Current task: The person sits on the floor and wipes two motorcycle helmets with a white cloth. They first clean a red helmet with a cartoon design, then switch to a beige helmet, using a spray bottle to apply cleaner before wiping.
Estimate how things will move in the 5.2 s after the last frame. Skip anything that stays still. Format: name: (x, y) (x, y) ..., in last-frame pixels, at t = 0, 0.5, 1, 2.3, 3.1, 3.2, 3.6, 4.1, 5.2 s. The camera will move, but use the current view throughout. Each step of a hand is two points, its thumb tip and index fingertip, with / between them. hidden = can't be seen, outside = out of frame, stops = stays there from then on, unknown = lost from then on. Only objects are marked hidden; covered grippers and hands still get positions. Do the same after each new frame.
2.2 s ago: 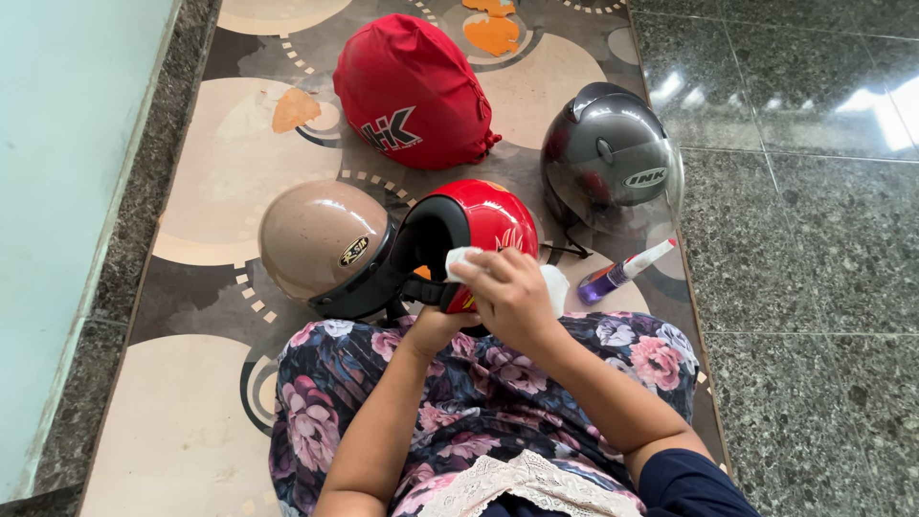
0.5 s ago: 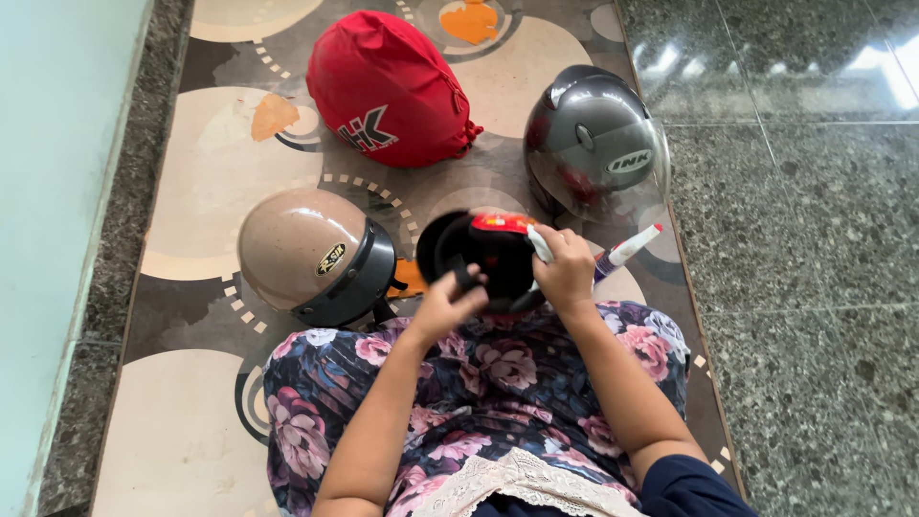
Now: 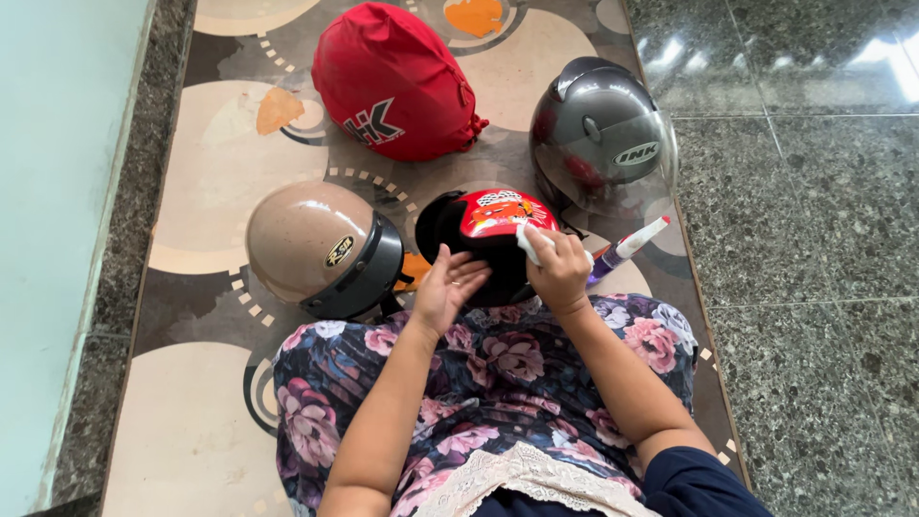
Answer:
small red cartoon helmet: (491, 244) (480, 252) (484, 253) (489, 242) (494, 251) (495, 252) (494, 251) (455, 233) (480, 254)
white cloth: (534, 246) (538, 251) (504, 283) (526, 263) (546, 264) (549, 267) (537, 279) (530, 225) (527, 336)
left hand: (441, 246)/(470, 252) (464, 267)/(476, 248) (484, 289)/(489, 261) (494, 320)/(501, 296) (500, 329)/(507, 309) (500, 331)/(505, 312) (502, 324)/(501, 306) (473, 304)/(474, 279) (467, 332)/(467, 299)
right hand: (533, 246)/(527, 229) (524, 263)/(530, 234) (493, 289)/(488, 270) (503, 265)/(497, 247) (497, 257)/(504, 247) (501, 260)/(505, 252) (494, 275)/(497, 263) (529, 224)/(532, 205) (546, 231)/(527, 219)

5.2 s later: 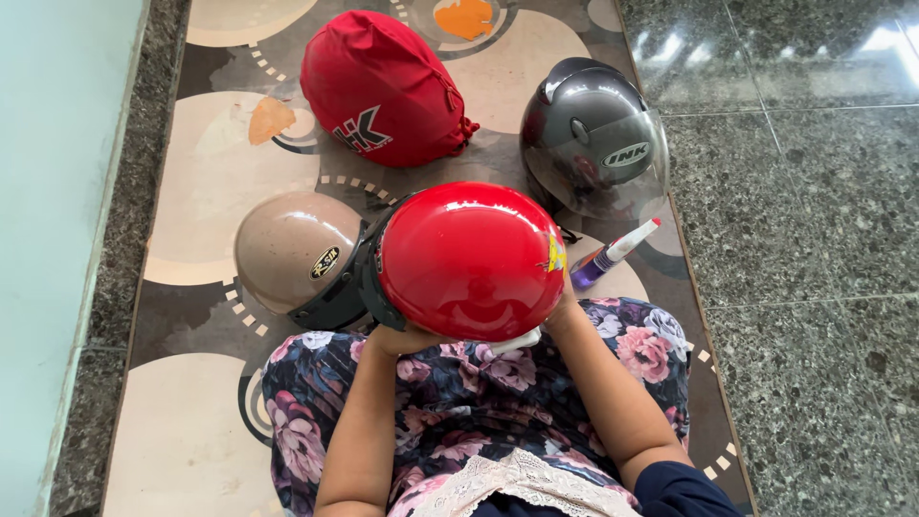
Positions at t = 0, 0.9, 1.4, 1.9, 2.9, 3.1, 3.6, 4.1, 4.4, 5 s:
small red cartoon helmet: (462, 261) (429, 279) (140, 332) (130, 384) (165, 397) stops
beige helmet with black visor: (304, 258) (304, 258) (304, 258) (304, 258) (416, 209) (440, 214) (437, 217) (438, 201) (439, 209) (450, 233)
white cloth: (514, 342) (432, 285) (387, 254) (424, 287) (488, 269) (504, 286) (526, 180) (475, 188) (474, 177) (502, 231)
left hand: (455, 339)/(455, 306) (432, 370)/(431, 355) (281, 356)/(268, 340) (221, 357)/(179, 363) (272, 290)/(268, 277) (373, 225)/(357, 207) (444, 236)/(393, 208) (422, 232)/(397, 217) (389, 224)/(412, 236) (424, 235)/(440, 234)
right hand: (530, 236)/(511, 224) (479, 232)/(463, 227) (381, 227)/(375, 219) (417, 245)/(412, 253) (492, 228)/(493, 224) (508, 244)/(506, 243) (518, 170)/(515, 148) (442, 201)/(423, 188) (462, 183)/(449, 164) (478, 244)/(457, 231)

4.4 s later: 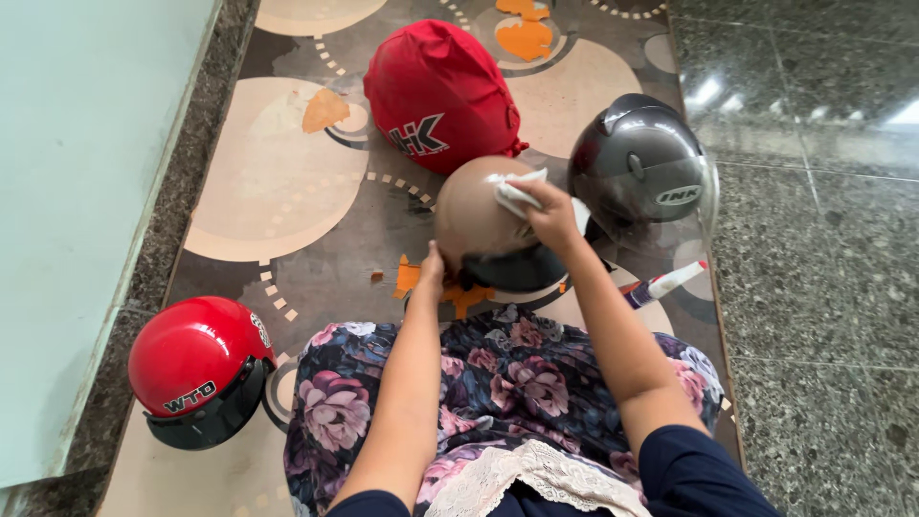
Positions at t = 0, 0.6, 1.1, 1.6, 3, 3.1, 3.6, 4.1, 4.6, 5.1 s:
beige helmet with black visor: (497, 223) (506, 254) (510, 247) (511, 253) (511, 261) (509, 265) (491, 275) (502, 286) (513, 310) (514, 262)
white cloth: (531, 197) (553, 252) (565, 215) (564, 217) (563, 254) (583, 233) (563, 247) (574, 250) (561, 271) (578, 243)
left hand: (430, 230)/(447, 245) (468, 246)/(480, 247) (479, 263)/(482, 256) (483, 271)/(486, 262) (514, 306)/(515, 280) (516, 309)/(514, 276) (514, 313)/(520, 278) (526, 338)/(534, 304) (468, 253)/(514, 257) (516, 308)/(514, 283)
right hand: (518, 201)/(510, 182) (526, 262)/(509, 247) (541, 212)/(531, 194) (534, 210)/(517, 192) (530, 263)/(514, 253) (563, 233)/(541, 213) (532, 267)/(510, 256) (545, 263)/(522, 255) (531, 290)/(509, 278) (580, 249)/(564, 230)

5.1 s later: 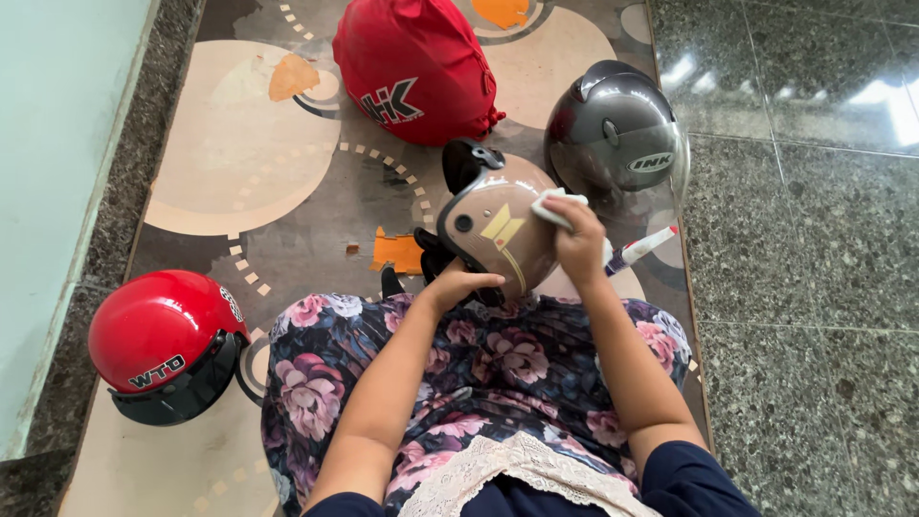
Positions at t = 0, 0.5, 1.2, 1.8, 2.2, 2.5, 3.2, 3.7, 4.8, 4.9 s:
beige helmet with black visor: (500, 227) (501, 234) (492, 244) (497, 248) (485, 237) (486, 242) (484, 246) (471, 218) (485, 257) (487, 254)
white cloth: (561, 214) (549, 210) (554, 227) (530, 245) (492, 273) (521, 242) (517, 239) (558, 218) (551, 209) (547, 212)
left hand: (499, 281)/(497, 256) (493, 289)/(490, 263) (454, 228)/(459, 227) (437, 226)/(455, 234) (413, 214)/(444, 221) (416, 215)/(440, 221) (416, 217)/(440, 221) (384, 225)/(419, 214) (459, 233)/(442, 242) (461, 232)/(444, 243)
right hand: (563, 221)/(548, 201) (548, 217)/(530, 199) (541, 235)/(529, 208) (481, 257)/(471, 232) (448, 306)/(431, 292) (489, 260)/(470, 247) (477, 253)/(458, 233) (548, 215)/(545, 204) (543, 208)/(541, 198) (530, 219)/(534, 201)

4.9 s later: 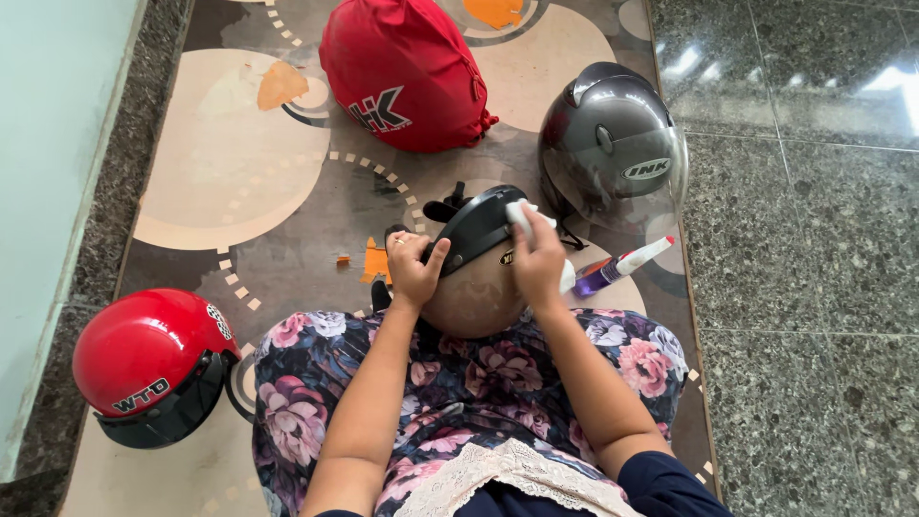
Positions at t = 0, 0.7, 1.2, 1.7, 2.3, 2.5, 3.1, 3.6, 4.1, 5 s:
beige helmet with black visor: (475, 263) (467, 258) (462, 242) (407, 216) (413, 213) (412, 213) (422, 214) (436, 216) stops
white cloth: (528, 225) (511, 196) (529, 209) (492, 221) (527, 273) stops
purple spray bottle: (616, 269) (616, 269) (616, 269) (616, 269) (616, 269) (616, 269) (609, 272) (598, 266) (509, 275) (501, 288)
left hand: (448, 241)/(432, 252) (401, 235)/(408, 248) (385, 229)/(407, 241) (329, 248)/(353, 236) (339, 251)/(370, 254) (340, 249)/(372, 256) (355, 260)/(358, 255) (443, 250)/(431, 238) (511, 314)/(497, 252) (400, 210)/(400, 211)
right hand: (517, 226)/(521, 207) (507, 194)/(504, 180) (525, 209)/(525, 197) (485, 228)/(484, 207) (534, 217)/(536, 215) (567, 214)/(572, 204) (613, 228)/(700, 225) (605, 251)/(649, 200) (523, 281)/(547, 229) (475, 267)/(483, 243)

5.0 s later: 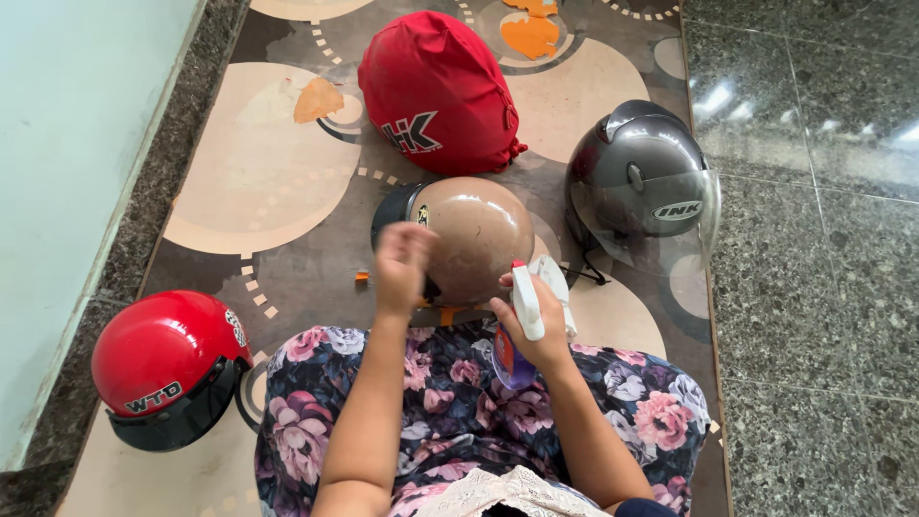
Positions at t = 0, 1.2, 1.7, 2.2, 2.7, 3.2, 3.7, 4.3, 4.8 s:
beige helmet with black visor: (455, 240) (488, 240) (455, 217) (453, 226) (486, 242) (472, 258) (456, 240) (442, 238) (442, 228)
white cloth: (553, 283) (553, 283) (553, 283) (553, 283) (553, 283) (553, 283) (553, 283) (543, 312) (525, 233)
purple spray bottle: (520, 329) (527, 357) (509, 369) (505, 350) (513, 355) (659, 300) (657, 314) (657, 328) (657, 328)
left hand: (425, 236)/(425, 236) (455, 273)/(454, 271) (374, 213)/(381, 224) (373, 225)/(381, 239) (435, 265)/(440, 267) (404, 257)/(429, 259) (382, 256)/(413, 240) (373, 254)/(399, 235) (414, 248)/(431, 254)
right hand: (495, 303)/(506, 280) (521, 317)/(532, 296) (491, 335)/(497, 314) (483, 318)/(491, 293) (502, 317)/(512, 294) (669, 254)/(698, 247) (645, 316)/(667, 318) (548, 276)/(564, 279) (527, 252)/(534, 244)

